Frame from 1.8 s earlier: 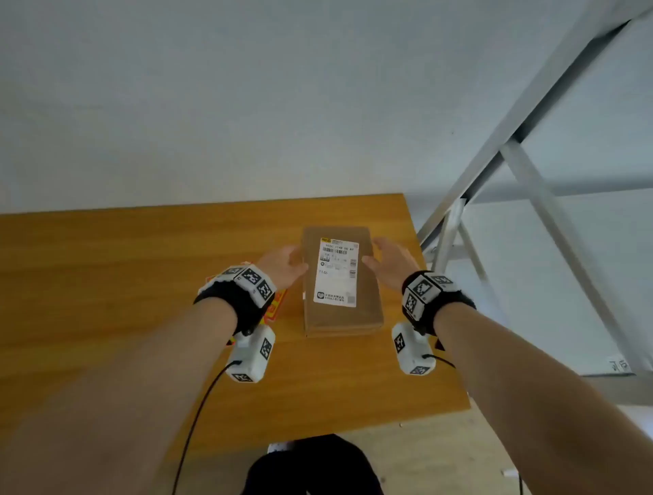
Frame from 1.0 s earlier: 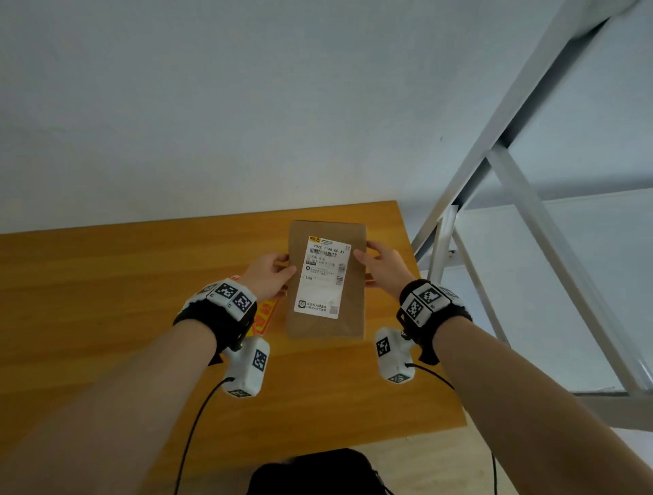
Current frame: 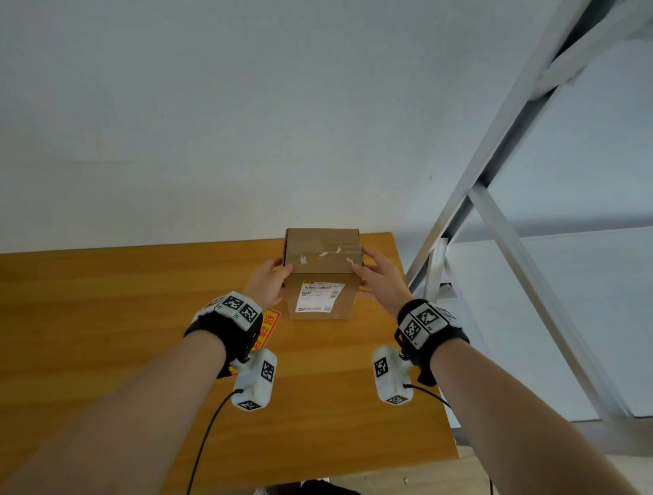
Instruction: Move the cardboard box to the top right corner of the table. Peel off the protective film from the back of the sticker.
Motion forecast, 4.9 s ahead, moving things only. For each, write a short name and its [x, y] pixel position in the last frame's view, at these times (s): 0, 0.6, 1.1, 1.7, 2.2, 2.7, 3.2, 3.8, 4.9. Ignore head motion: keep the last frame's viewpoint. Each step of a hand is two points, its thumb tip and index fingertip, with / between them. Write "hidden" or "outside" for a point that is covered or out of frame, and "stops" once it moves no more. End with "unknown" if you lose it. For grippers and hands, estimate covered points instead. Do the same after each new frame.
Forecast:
yellow and red fragile sticker: hidden [239, 347] [239, 347] [239, 347] [236, 350] [233, 354] [224, 327] [208, 305] [209, 316]
left hand: [293, 265]/[290, 259] [259, 262]/[260, 252] [175, 324]/[190, 305] [171, 375]/[193, 351] [188, 392]/[208, 365] [183, 390]/[202, 368] [175, 343]/[181, 343] [175, 312]/[169, 317] [195, 301]/[201, 303]
right hand: [353, 266]/[358, 247] [339, 262]/[347, 238] [238, 326]/[246, 297] [224, 371]/[236, 339] [229, 363]/[241, 334] [232, 347]/[238, 343] [226, 321]/[229, 319] [186, 311]/[186, 308] [195, 319]/[190, 309]

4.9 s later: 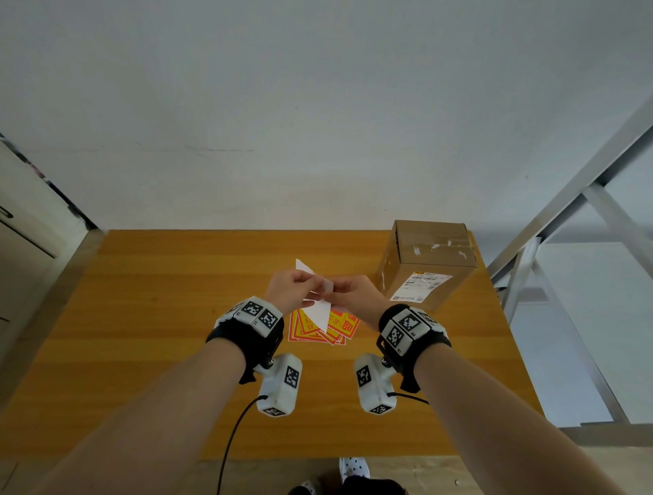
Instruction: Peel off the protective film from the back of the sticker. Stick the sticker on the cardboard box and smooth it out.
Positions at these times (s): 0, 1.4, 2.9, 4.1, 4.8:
yellow and red fragile sticker: [314, 296] [313, 291] [346, 309] [336, 270] [361, 248]
white sticker backing film: [314, 296] [313, 291] [296, 340] [312, 352] [312, 352]
left hand: [321, 278]/[321, 282] [326, 281]/[326, 281] [267, 356]/[267, 353] [324, 264]/[321, 269] [329, 251]/[332, 245]
right hand: [323, 294]/[314, 286] [320, 298]/[314, 280] [350, 289]/[347, 292] [318, 283]/[325, 269] [387, 257]/[392, 250]

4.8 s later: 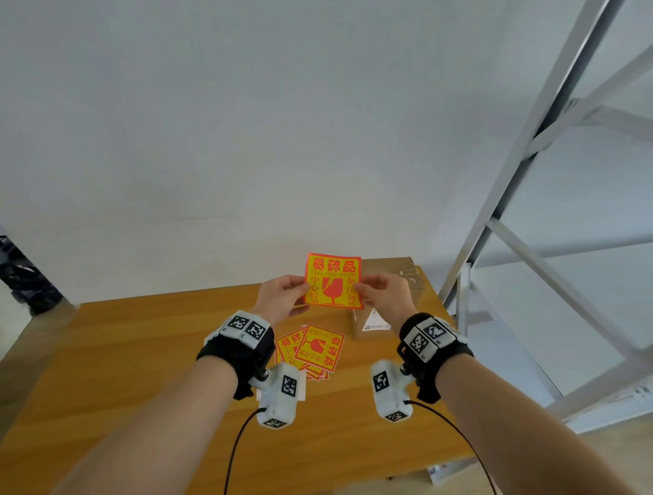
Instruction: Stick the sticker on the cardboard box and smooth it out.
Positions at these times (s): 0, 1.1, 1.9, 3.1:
yellow and red fragile sticker: [334, 281] [388, 269] [388, 273] [383, 277]
left hand: [308, 285]/[310, 281] [374, 273]/[354, 268] [372, 275]/[357, 269] [382, 272]/[372, 255]
right hand: [355, 284]/[358, 280] [403, 267]/[411, 261] [402, 268]/[411, 264] [386, 269]/[383, 254]

